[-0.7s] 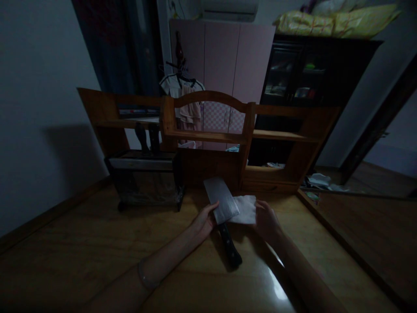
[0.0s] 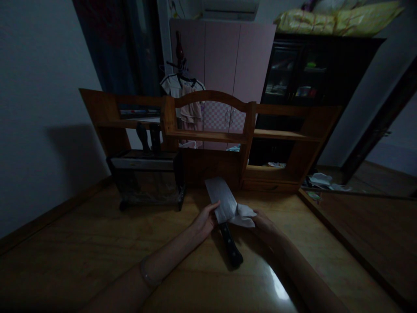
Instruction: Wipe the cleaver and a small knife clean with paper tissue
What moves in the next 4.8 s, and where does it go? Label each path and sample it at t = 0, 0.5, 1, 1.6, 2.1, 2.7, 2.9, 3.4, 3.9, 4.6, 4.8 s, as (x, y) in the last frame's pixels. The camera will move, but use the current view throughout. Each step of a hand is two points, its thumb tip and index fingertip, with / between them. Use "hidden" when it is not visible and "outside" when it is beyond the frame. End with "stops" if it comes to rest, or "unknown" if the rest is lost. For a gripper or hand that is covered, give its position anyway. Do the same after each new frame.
white paper tissue: (244, 217) (243, 216) (247, 216) (245, 218) (247, 220) (246, 221) (249, 220) (244, 223) (248, 217) (254, 209) (249, 205)
right hand: (241, 215)/(236, 214) (242, 219)/(239, 217) (246, 216)/(242, 215) (245, 221)/(240, 218) (247, 218)/(244, 216) (245, 218)/(242, 217) (248, 216)/(245, 215) (246, 220)/(243, 219) unknown

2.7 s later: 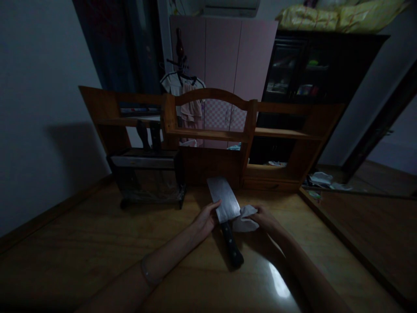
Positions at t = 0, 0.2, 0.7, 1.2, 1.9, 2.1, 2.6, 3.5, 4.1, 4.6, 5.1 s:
white paper tissue: (247, 219) (249, 218) (245, 222) (249, 216) (255, 208) (249, 203) (217, 224) (223, 232) (224, 229) (226, 232) (222, 230)

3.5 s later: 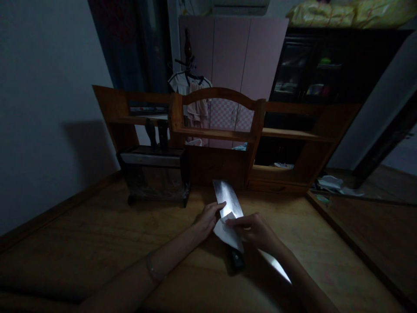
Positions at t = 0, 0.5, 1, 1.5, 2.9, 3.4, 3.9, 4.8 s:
white paper tissue: (227, 232) (229, 229) (230, 233) (226, 230) (240, 259) (229, 238) (235, 243) (236, 241)
right hand: (238, 229)/(227, 224) (237, 226)/(229, 219) (240, 229)/(227, 226) (235, 226)/(226, 219) (247, 250)/(235, 251) (236, 236)/(226, 230) (240, 237)/(231, 235) (242, 235)/(230, 231)

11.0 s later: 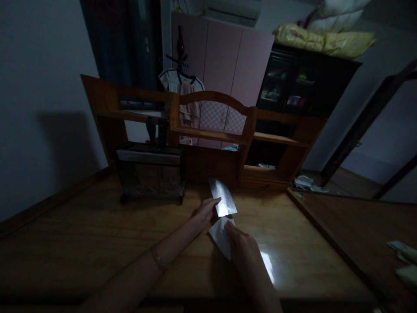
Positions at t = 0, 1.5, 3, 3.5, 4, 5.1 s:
white paper tissue: (222, 237) (225, 248) (220, 225) (218, 230) (225, 239) (221, 235)
right hand: (235, 239)/(222, 226) (240, 247)/(229, 246) (226, 234)/(221, 218) (230, 233)/(218, 219) (234, 240)/(224, 237) (234, 241)/(223, 225)

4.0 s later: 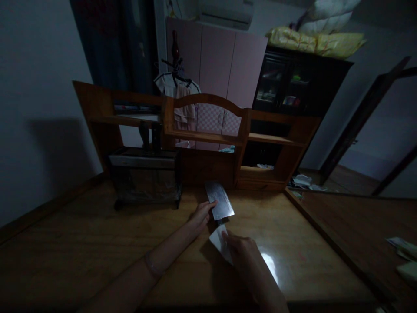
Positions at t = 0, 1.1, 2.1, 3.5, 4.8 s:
steel cleaver with black handle: (221, 210) (220, 208) (215, 203) stops
white paper tissue: (221, 243) (217, 238) (213, 236) (221, 252) (218, 262)
left hand: (220, 201)/(220, 203) (216, 199)/(218, 199) (213, 192)/(216, 200) stops
right hand: (230, 244)/(220, 241) (230, 245)/(219, 228) (229, 244)/(213, 221) (239, 262)/(222, 237) (238, 269)/(219, 245)

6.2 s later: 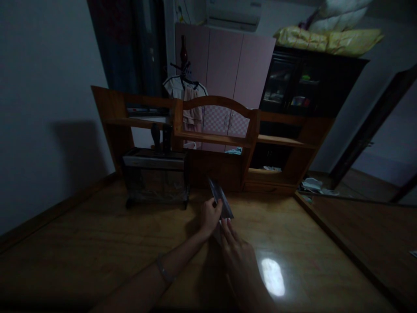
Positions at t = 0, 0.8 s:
white paper tissue: (219, 233) (228, 248)
right hand: (235, 249)/(219, 226) (242, 270)/(222, 247)

